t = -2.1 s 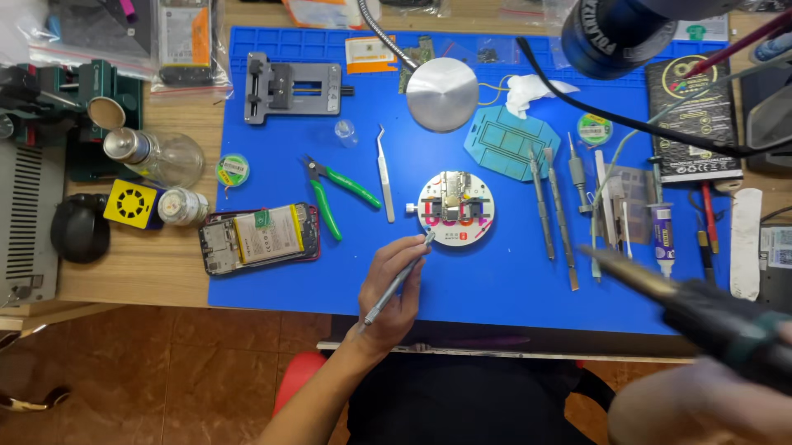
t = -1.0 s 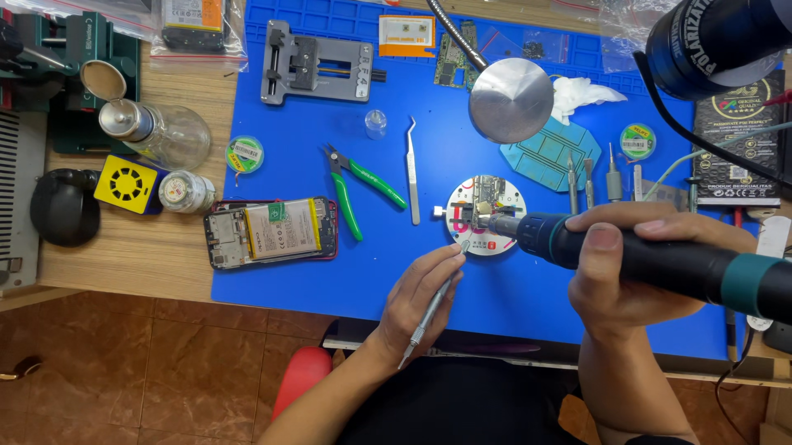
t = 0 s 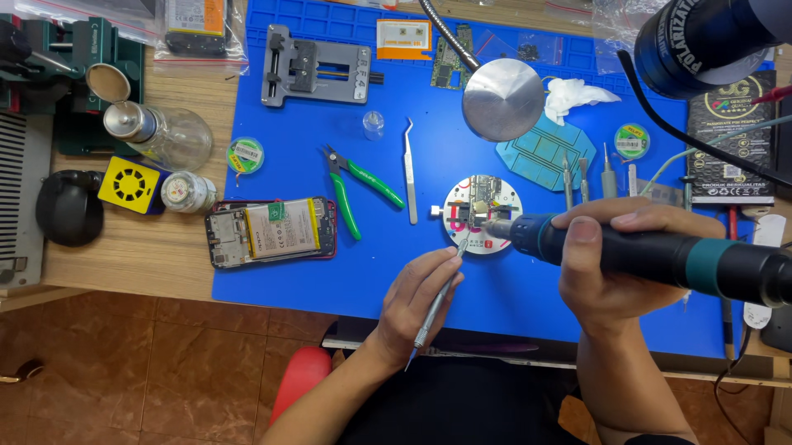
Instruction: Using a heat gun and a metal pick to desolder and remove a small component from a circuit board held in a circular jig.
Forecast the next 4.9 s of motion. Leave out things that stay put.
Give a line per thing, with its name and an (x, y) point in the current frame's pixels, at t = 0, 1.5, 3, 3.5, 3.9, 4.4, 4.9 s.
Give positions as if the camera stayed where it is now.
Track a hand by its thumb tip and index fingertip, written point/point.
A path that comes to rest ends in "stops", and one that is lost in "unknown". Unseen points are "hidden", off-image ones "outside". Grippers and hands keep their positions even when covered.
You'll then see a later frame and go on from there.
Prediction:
black and teal heat gun: (634, 252) (658, 274) (650, 270) (645, 269) (644, 269) (643, 268) (636, 270)
silver metal pick: (437, 303) (406, 244) stops
left hand: (458, 277)/(459, 260) (438, 245)/(430, 231) (438, 243)/(432, 233) (439, 243)/(431, 233) stops
right hand: (585, 211)/(638, 218) (621, 230)/(673, 243) (610, 231)/(665, 242) (606, 233)/(659, 243) (608, 233)/(658, 243) (606, 231)/(657, 241) (601, 234)/(652, 244)

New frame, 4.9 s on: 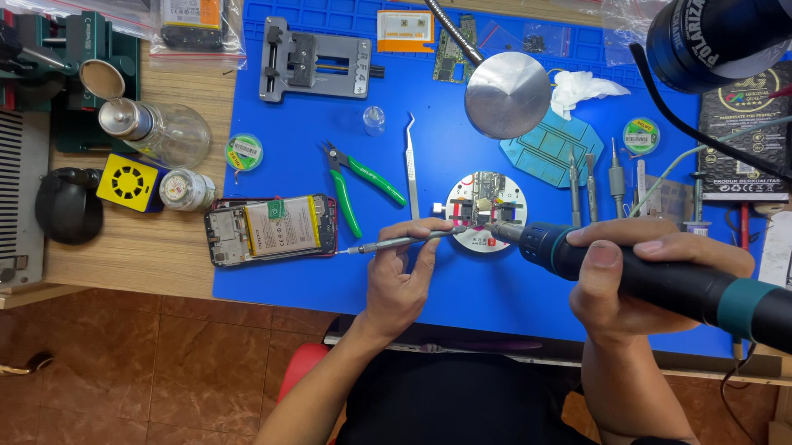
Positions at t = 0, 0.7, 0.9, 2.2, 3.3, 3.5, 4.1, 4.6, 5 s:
black and teal heat gun: (646, 274) (653, 276) (654, 276) (668, 283) (662, 282) (661, 282) (658, 282) stops
right hand: (610, 236)/(664, 248) (614, 237)/(669, 248) (615, 237)/(670, 249) (629, 241)/(685, 256) (624, 241)/(677, 256) (622, 242)/(677, 257) (621, 241)/(674, 256) (616, 244)/(669, 258) (619, 246)/(669, 261)

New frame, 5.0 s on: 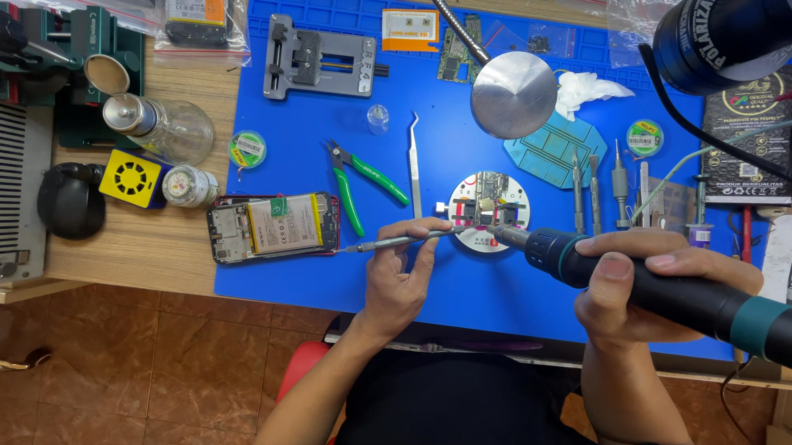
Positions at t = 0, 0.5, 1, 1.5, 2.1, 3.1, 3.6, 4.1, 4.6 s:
black and teal heat gun: (657, 287) (705, 312) (703, 362) (733, 312) (711, 272) (690, 255) (690, 246) stops
silver metal pick: (402, 240) (399, 244) (425, 274) (503, 315) (517, 310) (517, 302) stops
left hand: (433, 242)/(427, 232) (432, 245)/(423, 235) (450, 268)/(444, 255) (511, 297)/(522, 285) (515, 284)/(536, 277) stops
right hand: (622, 248)/(673, 263) (697, 269)/(724, 302) (715, 337)/(738, 342) (701, 267)/(750, 300) (674, 232)/(733, 250) (652, 220)/(708, 228) (651, 210)/(708, 214) (658, 205)/(717, 217) (653, 203)/(711, 213)

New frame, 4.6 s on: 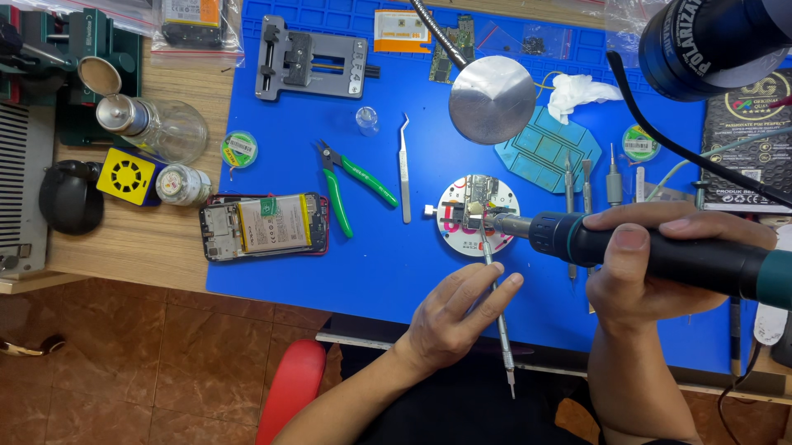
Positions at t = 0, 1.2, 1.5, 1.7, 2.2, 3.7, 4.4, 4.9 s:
black and teal heat gun: (668, 255) (663, 256) (663, 256) (662, 255) (659, 256) (710, 291) (640, 342) (567, 256)
silver metal pick: (499, 309) (499, 312) (498, 313) (498, 313) (498, 313) (486, 332) (398, 293) (399, 294)
left hand: (496, 287)/(516, 279) (497, 288)/(517, 282) (497, 289)/(517, 283) (498, 289)/(516, 283) (498, 291)/(516, 285) (498, 308)/(507, 303) (417, 290)/(416, 271) (423, 283)/(420, 268)
right hand: (629, 213)/(687, 224) (623, 214)/(683, 223) (623, 214)/(685, 223) (622, 215)/(683, 224) (620, 214)/(678, 223) (740, 275)/(771, 290) (609, 304)/(667, 330) (521, 217)/(577, 217)

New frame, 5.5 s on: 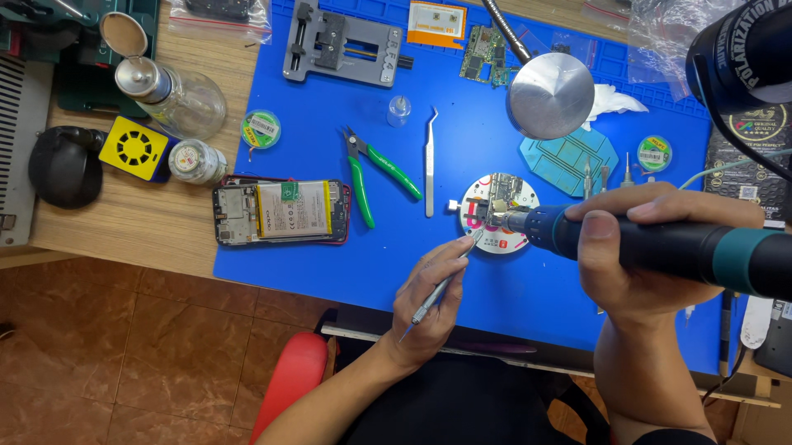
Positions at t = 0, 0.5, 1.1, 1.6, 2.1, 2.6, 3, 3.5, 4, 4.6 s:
black and teal heat gun: (643, 245) (642, 242) (642, 242) (632, 234) (633, 238) (636, 239) (633, 241) stops
silver metal pick: (442, 283) (441, 284) (444, 287) (453, 294) (456, 299) (461, 301) (465, 303) (471, 307) stops
left hand: (464, 276)/(467, 261) (464, 272)/(467, 260) (467, 273)/(471, 259) (474, 277)/(479, 262) (477, 275)/(481, 262) (480, 277)/(485, 264) (480, 280)/(487, 267) (476, 286)/(492, 272) stops
right hand: (601, 208)/(658, 209) (599, 202)/(657, 206) (598, 205)/(656, 206) (579, 200)/(636, 195) (583, 204)/(638, 201) (586, 206)/(641, 207) stops

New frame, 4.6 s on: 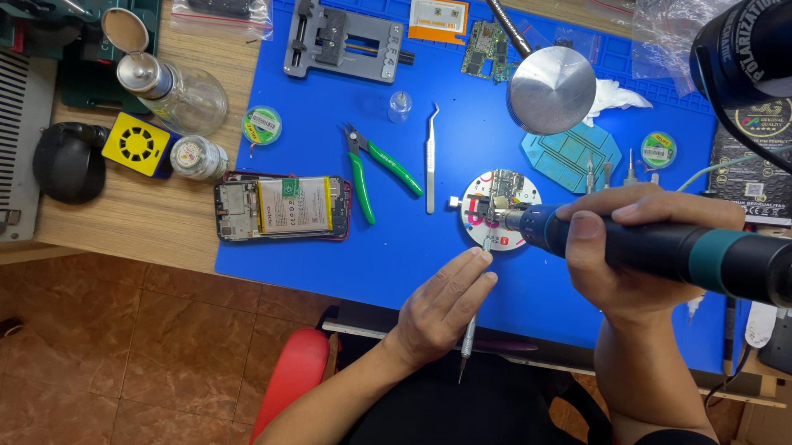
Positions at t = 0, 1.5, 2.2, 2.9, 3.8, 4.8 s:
black and teal heat gun: (635, 244) (689, 274) (646, 249) (637, 231) (630, 232) (629, 240)
right hand: (586, 208)/(641, 209) (640, 226)/(706, 245) (590, 214)/(650, 213) (583, 193)/(644, 190) (576, 196)/(635, 190) (576, 203)/(633, 201)

